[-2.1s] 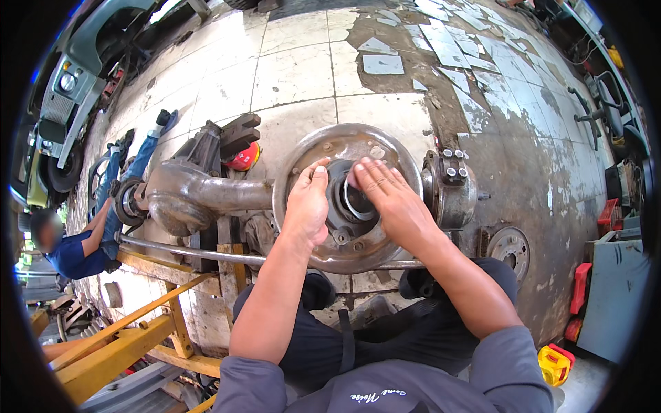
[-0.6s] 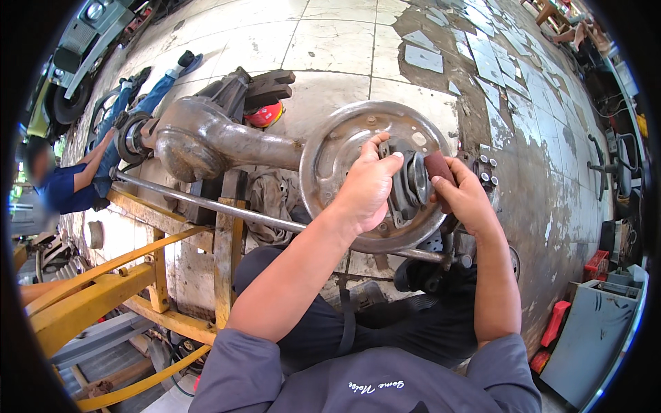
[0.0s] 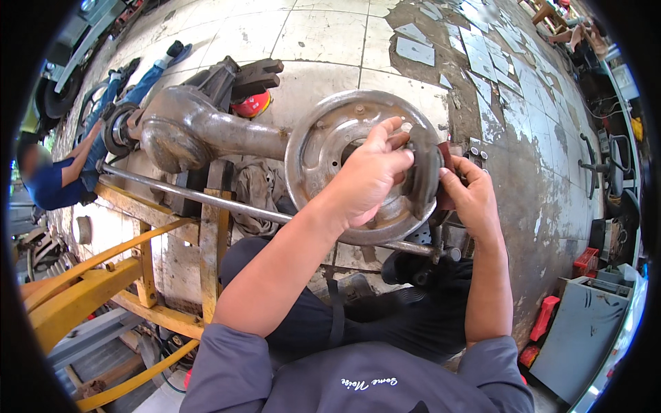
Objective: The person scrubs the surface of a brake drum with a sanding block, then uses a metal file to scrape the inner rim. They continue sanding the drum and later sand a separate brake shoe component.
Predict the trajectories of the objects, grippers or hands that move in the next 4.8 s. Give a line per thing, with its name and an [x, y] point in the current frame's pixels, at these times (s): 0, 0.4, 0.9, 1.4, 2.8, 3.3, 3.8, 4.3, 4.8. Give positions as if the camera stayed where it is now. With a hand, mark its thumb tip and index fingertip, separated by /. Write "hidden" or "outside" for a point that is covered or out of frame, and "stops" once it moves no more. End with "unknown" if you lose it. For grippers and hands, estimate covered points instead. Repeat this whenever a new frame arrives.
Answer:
dark metal flanged mount: [421, 171] [436, 168] [418, 166] [410, 167] [377, 158] stops
reddish-brown piece of sandpaper: [446, 173] [459, 194] [444, 181] [435, 181] [385, 181] [394, 180] [391, 176] [386, 175] [427, 157]
left hand: [412, 151]/[401, 124] [430, 194]/[411, 132] [415, 194]/[409, 137] [400, 191]/[399, 132] [365, 107]/[384, 124] [376, 113]/[391, 130] [372, 104]/[388, 124] [364, 100]/[389, 123] [371, 102]/[395, 121]
right hand: [439, 170]/[437, 162] [456, 169]/[445, 162] [440, 168]/[431, 160] [430, 165]/[418, 159] [384, 215]/[374, 179] [392, 216]/[384, 177] [402, 206]/[393, 175] [393, 211]/[382, 172] [432, 198]/[423, 151]

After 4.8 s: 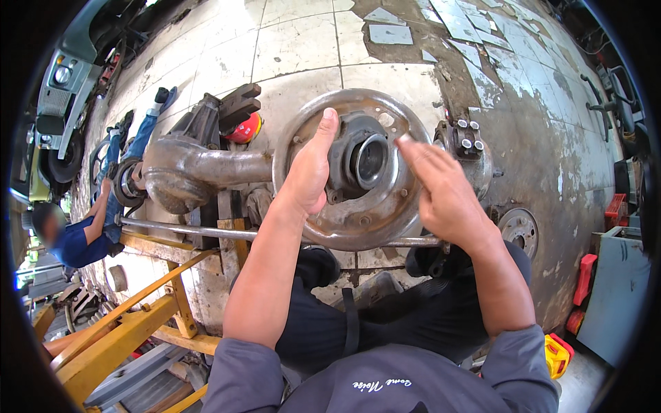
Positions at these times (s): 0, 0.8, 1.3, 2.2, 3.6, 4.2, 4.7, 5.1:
dark metal flanged mount: [357, 158] [356, 160] [361, 156] [353, 158] [358, 155] [367, 159] [386, 192] [387, 195]
reddish-brown piece of sandpaper: [407, 145] [386, 137] [392, 135] [376, 136] [382, 148] [412, 187] [439, 206] [448, 178]
left hand: [328, 106]/[365, 116] [367, 164]/[340, 127] [359, 151]/[348, 132] [321, 113]/[344, 122] [329, 117]/[360, 128] [337, 119]/[342, 136] [376, 144]/[374, 156] [376, 151]/[371, 162]
right hand: [424, 186]/[400, 139] [404, 172]/[381, 123] [407, 175]/[387, 120] [393, 174]/[363, 131] [382, 192]/[375, 138] [397, 154]/[387, 142] [425, 179]/[415, 172] [463, 166]/[449, 147]

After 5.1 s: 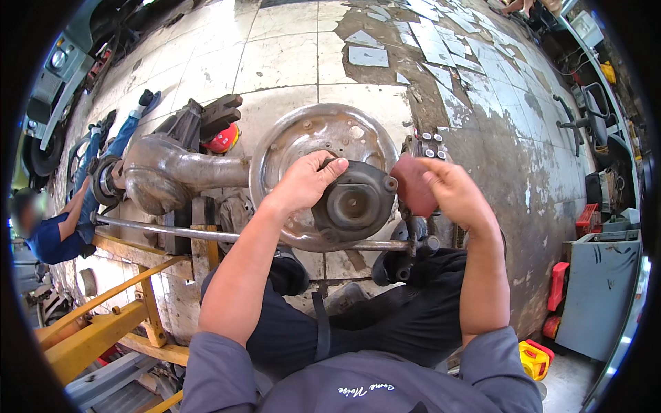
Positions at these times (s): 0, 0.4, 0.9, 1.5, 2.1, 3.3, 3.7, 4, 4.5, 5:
dark metal flanged mount: [354, 201] [340, 195] [338, 193] [340, 195] [338, 194] [334, 191] [335, 190] [335, 190] [334, 189] [330, 189]
reddish-brown piece of sandpaper: [412, 186] [375, 176] [370, 175] [377, 182] [375, 182] [371, 176] [370, 173] [385, 159] [376, 166] [350, 184]
left hand: [345, 160]/[341, 171] [331, 160]/[314, 163] [357, 227]/[327, 156] [349, 229]/[333, 153] [347, 229]/[330, 152] [347, 228]/[326, 151] unknown
right hand: [426, 174]/[413, 158] [375, 206]/[368, 176] [366, 206]/[366, 173] [372, 209]/[377, 177] [362, 217]/[376, 177] [359, 209]/[371, 171] [369, 202]/[367, 169] [389, 187]/[380, 158] [378, 194]/[371, 167] [352, 217]/[344, 179]

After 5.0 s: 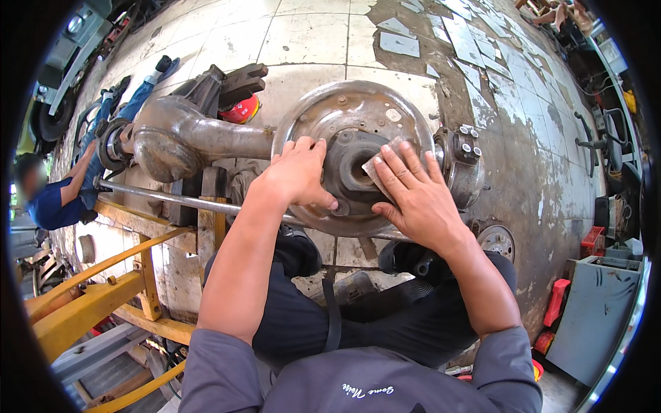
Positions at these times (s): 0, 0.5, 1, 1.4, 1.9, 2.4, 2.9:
dark metal flanged mount: [358, 171] [365, 175] [369, 177] [377, 178] [373, 184] [383, 179] [385, 175]
reddish-brown piece of sandpaper: [384, 168] [388, 185] [432, 139] [421, 148] [417, 154] stops
left hand: [332, 208]/[321, 146] [333, 206]/[323, 170] [337, 190]/[329, 161] [363, 180]/[354, 164] [369, 180]/[353, 164] [383, 167]/[366, 157] [377, 155]/[363, 149]
right hand: [381, 204]/[378, 163] [405, 219]/[375, 188] [437, 182]/[418, 138] [395, 198]/[406, 144] [374, 203]/[389, 158] [396, 184]/[401, 148] [398, 176]/[399, 145]

